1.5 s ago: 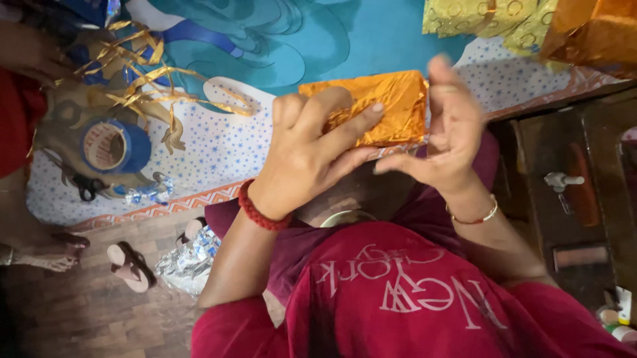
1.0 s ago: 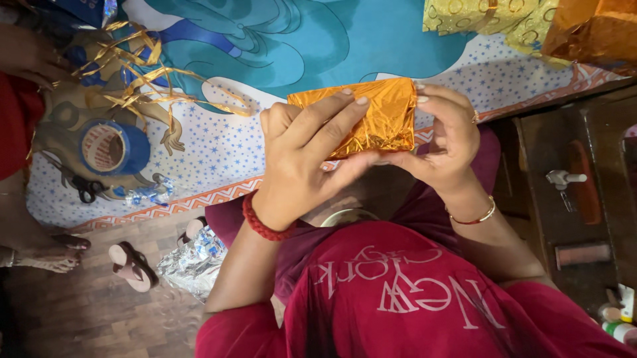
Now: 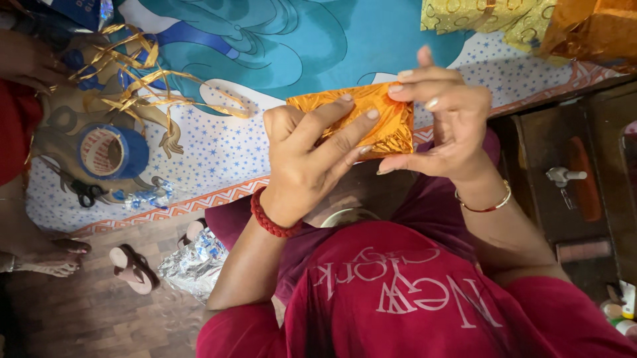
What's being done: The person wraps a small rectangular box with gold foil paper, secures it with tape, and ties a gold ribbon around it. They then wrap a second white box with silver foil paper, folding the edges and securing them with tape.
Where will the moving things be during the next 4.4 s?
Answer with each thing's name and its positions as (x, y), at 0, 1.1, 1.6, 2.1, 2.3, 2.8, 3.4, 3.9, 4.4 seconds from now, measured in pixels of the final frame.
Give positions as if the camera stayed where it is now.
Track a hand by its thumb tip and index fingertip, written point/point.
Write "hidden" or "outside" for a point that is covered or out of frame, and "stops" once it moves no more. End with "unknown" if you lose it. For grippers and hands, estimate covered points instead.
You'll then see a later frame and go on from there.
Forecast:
gold foil-wrapped box: (351, 121) (350, 116) (341, 113) (348, 118) (349, 118) (342, 118) (341, 110) (332, 106) (335, 106)
clear and blue tape strip: (146, 196) (146, 196) (146, 196) (146, 196) (146, 196) (116, 200) (212, 208) (353, 160) (366, 151)
left hand: (361, 147)/(370, 114) (344, 159)/(349, 148) (335, 155)/(333, 148) (158, 192)/(137, 185) (102, 203)/(87, 200) (106, 197)/(103, 192) (173, 161)/(160, 163) (339, 148)/(332, 123) (342, 143)/(337, 134)
right hand: (378, 167)/(405, 106) (370, 152)/(388, 144) (367, 135)/(354, 139) (367, 137)/(360, 148) (366, 139)/(359, 149) (363, 138)/(356, 148) (366, 128)/(354, 137) (410, 199)/(353, 131) (370, 145)/(373, 146)

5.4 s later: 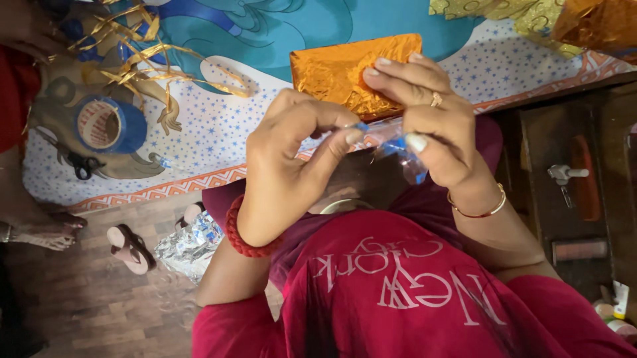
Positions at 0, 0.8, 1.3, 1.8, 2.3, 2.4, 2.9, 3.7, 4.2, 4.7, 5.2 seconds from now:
gold foil-wrapped box: (356, 80) (353, 83) (350, 87) (351, 84) (352, 81) (357, 82) (360, 86) (361, 101) (357, 100) (358, 117) (341, 85)
clear and blue tape strip: (400, 149) (402, 159) (398, 162) (397, 158) (398, 159) (400, 159) (476, 54) (503, 57) (530, 53) (534, 47) (534, 47)
small blue tape piece: (360, 127) (374, 109) (359, 108) (361, 107) (360, 108) (373, 115) (373, 115) (373, 115) (373, 115) (341, 153) hidden
left hand: (357, 133)/(349, 121) (363, 116)/(355, 112) (349, 117)/(329, 87) (364, 127)/(356, 101) (372, 119)/(355, 79) (369, 134)/(356, 66) (359, 130)/(357, 48) (350, 132)/(358, 58) (351, 136)/(353, 59) (326, 124)/(359, 97) (232, 88)/(216, 60)
right hand: (414, 144)/(413, 140) (394, 155)/(398, 150) (396, 157)/(408, 157) (397, 152)/(392, 149) (393, 145)/(387, 144) (393, 143)/(394, 142) (506, 62)/(487, 62) (514, 60)/(508, 70) (533, 68)/(538, 44) (471, 76)/(463, 70) (458, 66)/(427, 39)

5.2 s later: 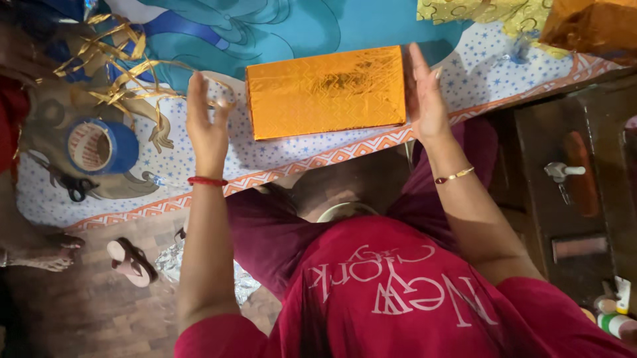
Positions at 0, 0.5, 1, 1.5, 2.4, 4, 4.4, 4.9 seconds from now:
gold ribbon: (164, 94) (164, 94) (164, 94) (164, 94) (279, 137) (367, 182) (308, 133) (291, 90)
left hand: (219, 101)/(201, 75) (229, 85)/(241, 52) (221, 89)/(241, 56) (223, 103)/(221, 77) (400, 177)/(403, 170) (329, 213)/(334, 217) (291, 148)/(297, 147) unknown
right hand: (440, 70)/(409, 43) (421, 63)/(397, 36) (422, 43)/(392, 21) (433, 49)/(402, 27) (411, 85)/(369, 102) (473, 146)/(487, 132) (337, 160)/(329, 140) (332, 147)/(325, 145)

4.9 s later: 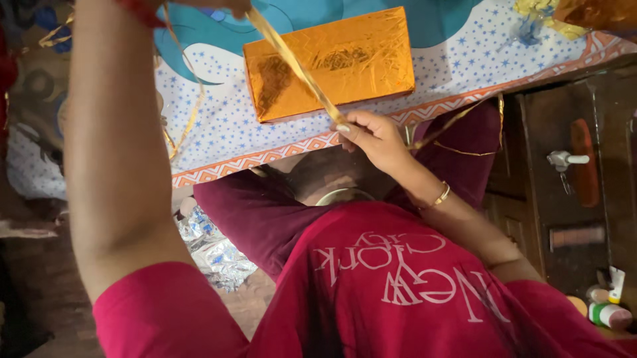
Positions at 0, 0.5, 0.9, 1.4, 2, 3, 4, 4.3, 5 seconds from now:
gold foil-wrapped box: (329, 64) (329, 64) (341, 72) (360, 110) (301, 64) (298, 44) stops
gold ribbon: (299, 70) (328, 58) (333, 80) (358, 106) (290, 66) (299, 42) (299, 34) (307, 41) (297, 67)
right hand: (340, 132)/(332, 131) (340, 135)/(334, 132) (349, 136)/(346, 131) (386, 133)/(379, 127) (306, 71)/(304, 71) (312, 41)/(311, 63) (321, 43)/(339, 58) (315, 43)/(338, 52) (318, 63)/(324, 66)

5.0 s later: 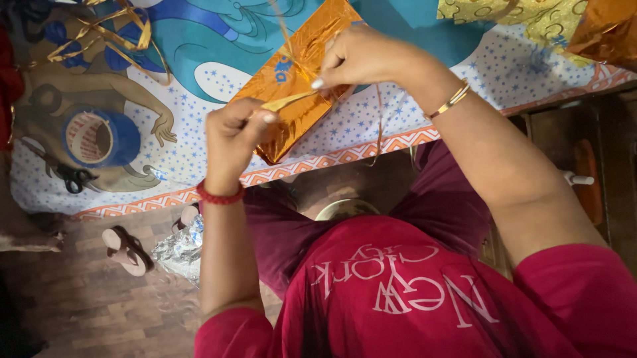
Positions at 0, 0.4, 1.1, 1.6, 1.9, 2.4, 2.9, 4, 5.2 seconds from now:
gold foil-wrapped box: (304, 80) (304, 80) (304, 80) (304, 80) (304, 80) (304, 80) (304, 89) (312, 85) (323, 88)
gold ribbon: (302, 92) (317, 79) (318, 92) (313, 91) (318, 86) (317, 92) (311, 87) (319, 91) (332, 92)
left hand: (273, 112)/(275, 119) (195, 161)/(191, 162) (258, 180)/(259, 180) (143, 224)/(144, 223) (194, 187)/(186, 192) (246, 166)/(243, 161) (255, 152)/(258, 153) (355, 149)/(348, 149) (307, 43)/(294, 21)
right hand: (322, 87)/(328, 89) (364, 16)/(365, 16) (364, 15)/(369, 19) (372, 12)/(371, 24) (369, 22)/(374, 26) (375, 22)/(379, 28) (372, 30)/(378, 44) (301, 42)/(298, 53) (341, 93)/(336, 92)

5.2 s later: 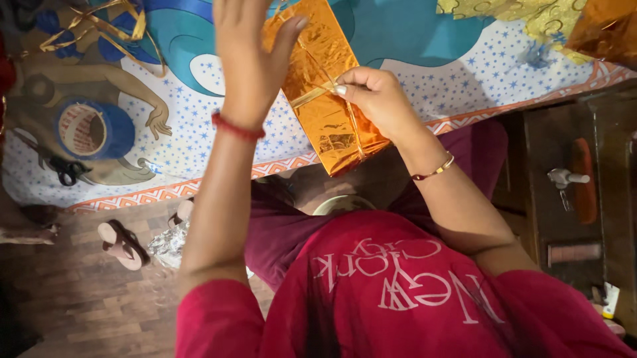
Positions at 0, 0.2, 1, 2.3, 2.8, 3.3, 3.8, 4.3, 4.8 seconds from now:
left hand: (308, 35)/(295, 11) (333, 104)/(326, 79) (290, 114)/(272, 84) (317, 91)/(310, 97) (325, 93)/(319, 98) (317, 101)/(313, 102) (314, 23)/(315, 45) (301, 41)/(290, 22) (328, 95)/(329, 78)
right hand: (340, 88)/(335, 87) (345, 86)/(340, 87) (340, 81)/(339, 81) (349, 93)/(354, 90) (340, 78)/(333, 81) (332, 83)/(325, 79) (331, 90)/(328, 91) (330, 88)/(335, 85) (332, 84)/(345, 65)

